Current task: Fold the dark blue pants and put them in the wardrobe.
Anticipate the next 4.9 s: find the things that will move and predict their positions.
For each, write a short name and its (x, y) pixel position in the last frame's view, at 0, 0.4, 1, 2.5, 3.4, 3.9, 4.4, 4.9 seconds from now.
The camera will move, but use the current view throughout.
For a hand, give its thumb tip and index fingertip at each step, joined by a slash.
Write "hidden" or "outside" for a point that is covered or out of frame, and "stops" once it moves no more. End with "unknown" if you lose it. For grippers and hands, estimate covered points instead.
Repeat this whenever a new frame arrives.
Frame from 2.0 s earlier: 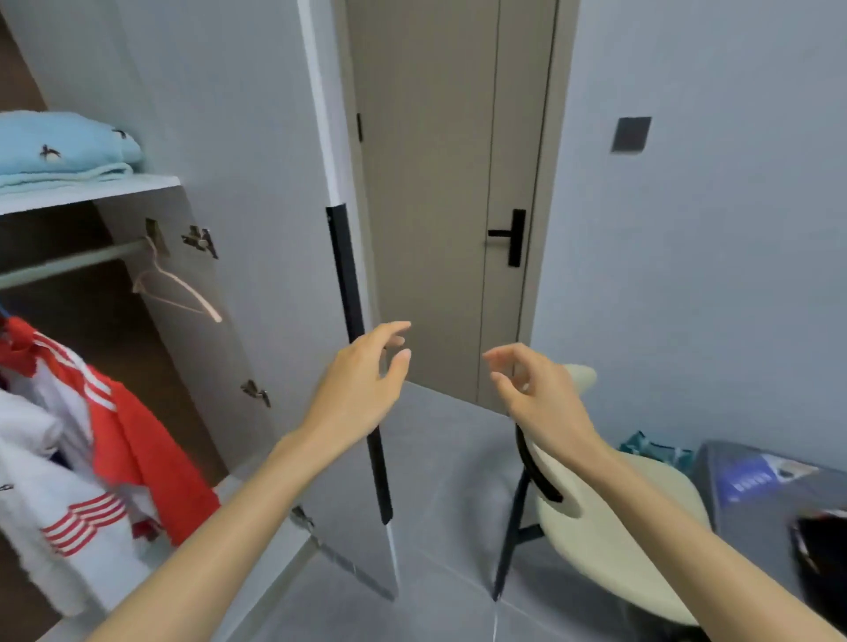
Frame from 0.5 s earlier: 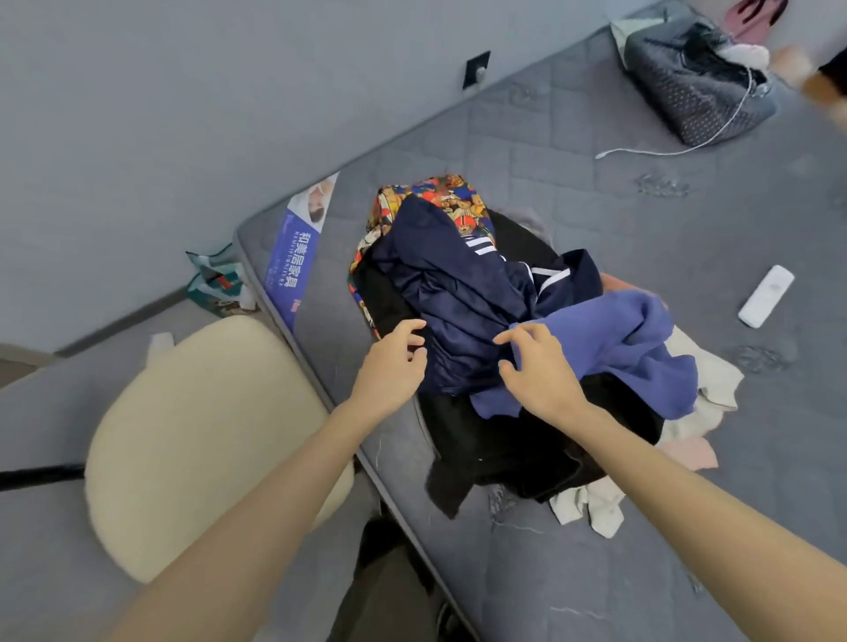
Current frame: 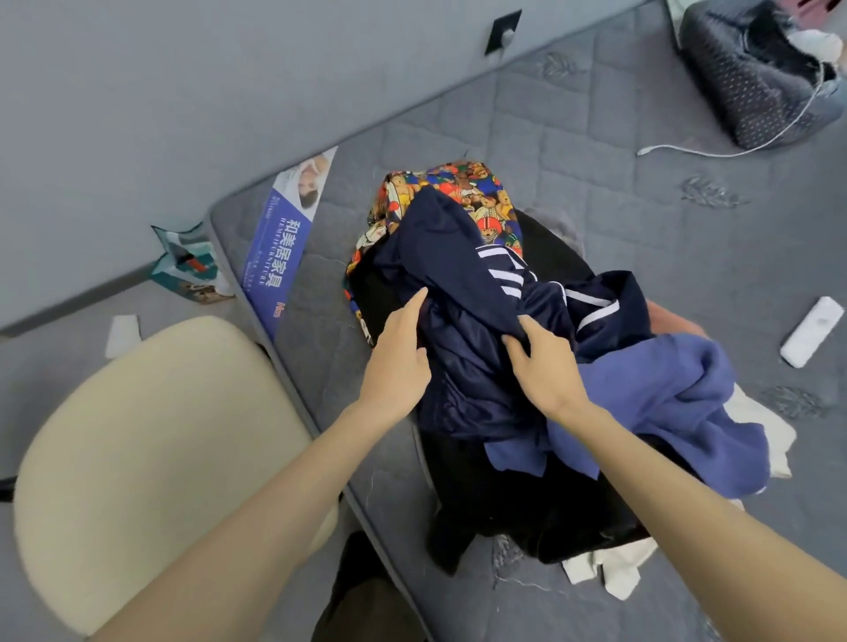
dark blue pants with white stripes: (470, 311) (493, 353) outside hidden hidden hidden hidden hidden
left hand: (423, 346)/(425, 284) (438, 381)/(442, 372) unknown
right hand: (507, 335)/(505, 337) (507, 409)/(512, 407) outside unknown

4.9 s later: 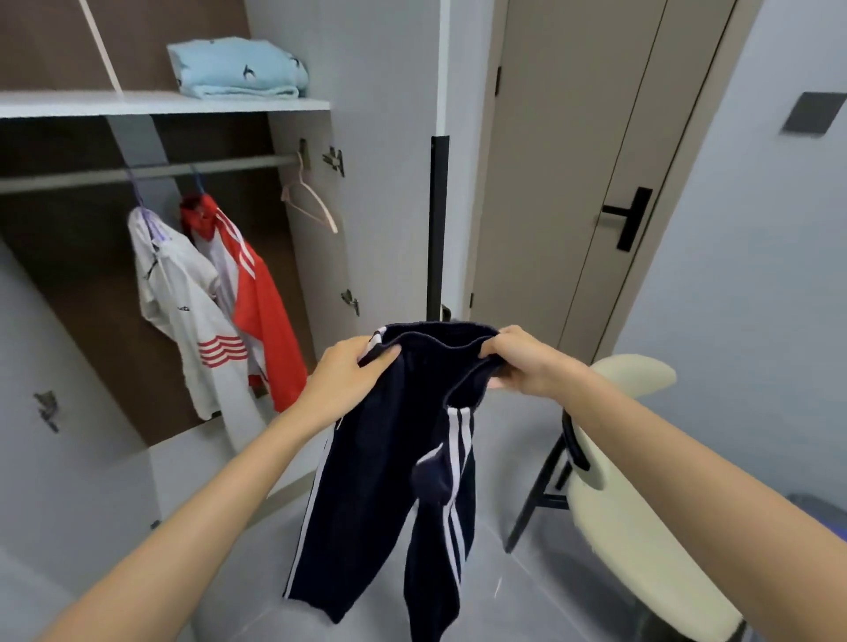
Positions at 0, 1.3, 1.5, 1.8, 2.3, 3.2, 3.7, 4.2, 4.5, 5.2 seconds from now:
dark blue pants with white stripes: (390, 450) (472, 473) (463, 492) (506, 518) (674, 512) (738, 430) (722, 439) (698, 476) (682, 504) (676, 507)
left hand: (398, 346)/(386, 369) (462, 370)/(449, 346) (461, 400)/(460, 371) (483, 442)/(499, 413) (660, 436)/(658, 418) (740, 357)/(722, 361) (716, 386)/(722, 380) (689, 449)/(690, 442) (680, 469)/(664, 472) (656, 470)/(648, 452)
right hand: (481, 361)/(467, 354) (508, 387)/(507, 357) (527, 396)/(526, 385) (559, 453)/(556, 427) (720, 452)/(718, 438) (809, 391)/(792, 381) (781, 412)/(771, 399) (741, 470)/(729, 457) (707, 490)/(723, 517) (716, 519)/(728, 520)

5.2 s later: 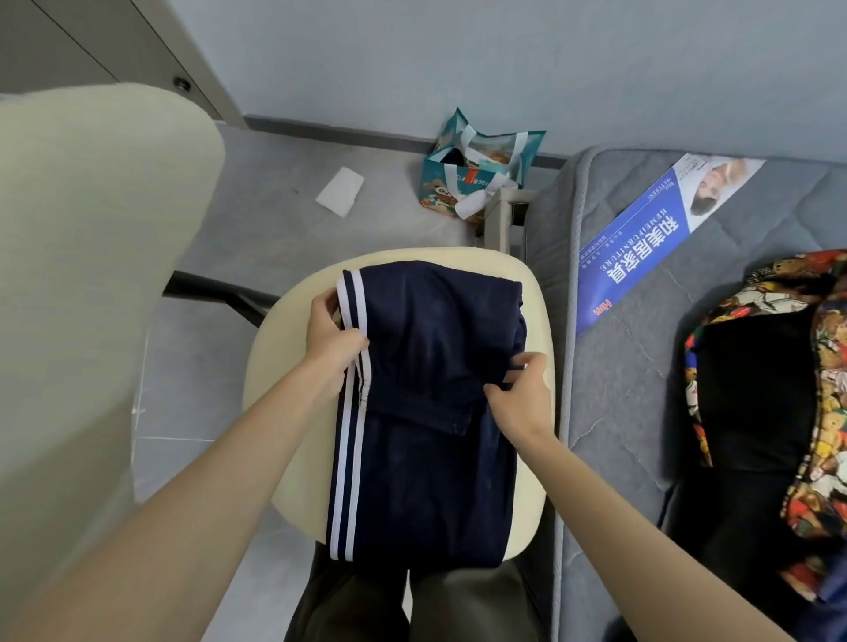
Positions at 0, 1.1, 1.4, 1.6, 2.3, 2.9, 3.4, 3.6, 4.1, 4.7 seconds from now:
dark blue pants with white stripes: (426, 413) (431, 421) (430, 421) (431, 386) (426, 422) (423, 424) (422, 419) (421, 428) (446, 399) (434, 450)
left hand: (369, 339)/(341, 288) (395, 331)/(390, 278) (369, 300)/(381, 283) (376, 224)/(396, 201) (321, 424)/(366, 407) (414, 372)/(408, 325) (398, 333)/(412, 271) (392, 354)/(398, 314) (383, 258)/(403, 232) (363, 501)/(373, 474)
right hand: (491, 382)/(508, 361) (476, 335)/(488, 304) (503, 303)/(498, 287) (539, 236)/(533, 211) (483, 458)/(468, 429) (450, 396)/(462, 348) (479, 353)/(493, 300) (471, 360)/(483, 333) (559, 276)/(547, 253) (501, 507)/(488, 490)

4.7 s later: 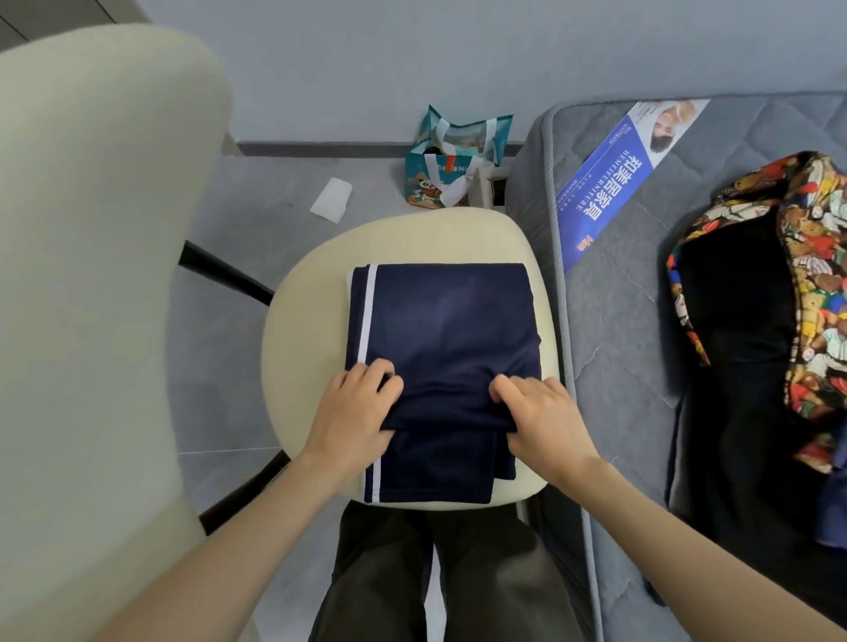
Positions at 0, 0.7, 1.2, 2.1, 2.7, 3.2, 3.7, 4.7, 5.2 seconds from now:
dark blue pants with white stripes: (445, 377) (443, 388) (440, 389) outside hidden hidden hidden hidden hidden
left hand: (384, 436)/(390, 404) (431, 344)/(360, 307) (413, 337)/(359, 317) outside unknown
right hand: (515, 424)/(500, 405) (461, 361)/(529, 321) (458, 364)/(510, 311) outside/(736, 458) unknown

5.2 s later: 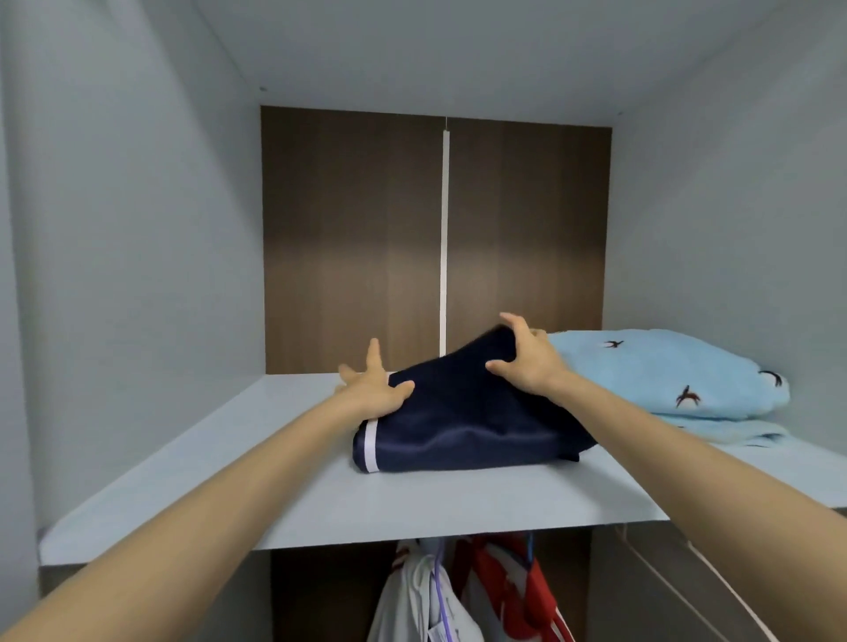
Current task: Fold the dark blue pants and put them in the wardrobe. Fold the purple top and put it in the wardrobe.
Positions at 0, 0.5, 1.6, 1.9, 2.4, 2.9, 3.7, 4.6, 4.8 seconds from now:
dark blue pants with white stripes: (470, 413) (483, 414) (496, 407) (496, 407) (496, 407) hidden hidden hidden hidden
left hand: (412, 377)/(373, 338) (444, 385)/(443, 374) (497, 399)/(486, 346) outside/(603, 510) unknown
right hand: (488, 360)/(502, 315) (498, 392)/(492, 399) (609, 414)/(582, 384) outside/(809, 625) unknown

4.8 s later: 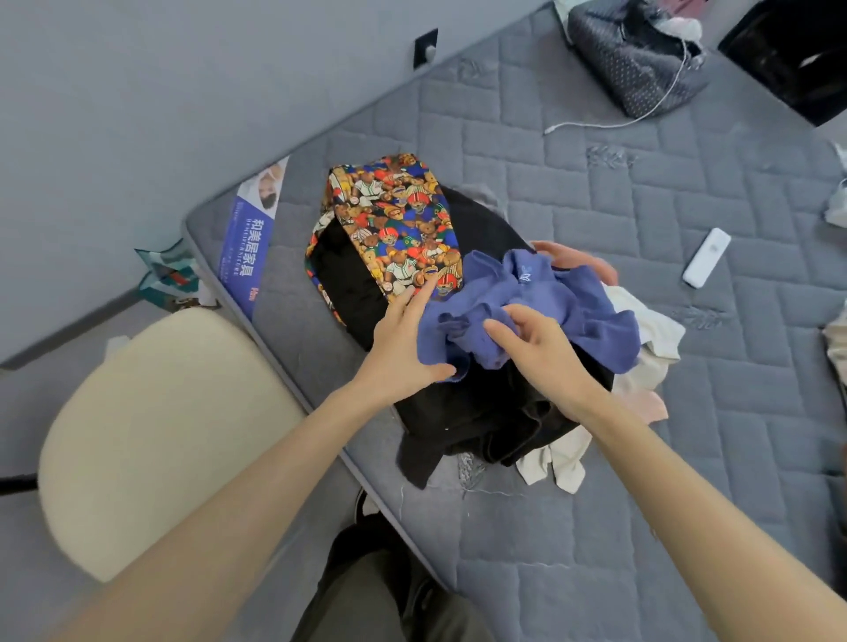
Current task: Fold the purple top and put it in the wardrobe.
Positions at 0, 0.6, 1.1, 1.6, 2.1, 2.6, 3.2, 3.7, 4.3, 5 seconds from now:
purple top with floral embroidery: (529, 307) (382, 617) outside outside outside outside outside outside (79, 349) (203, 400)
left hand: (455, 365)/(436, 281) (289, 620)/(302, 576) outside outside outside outside outside outside outside (145, 547)/(138, 539)
right hand: (485, 322)/(494, 340) (426, 579)/(408, 500) outside unknown

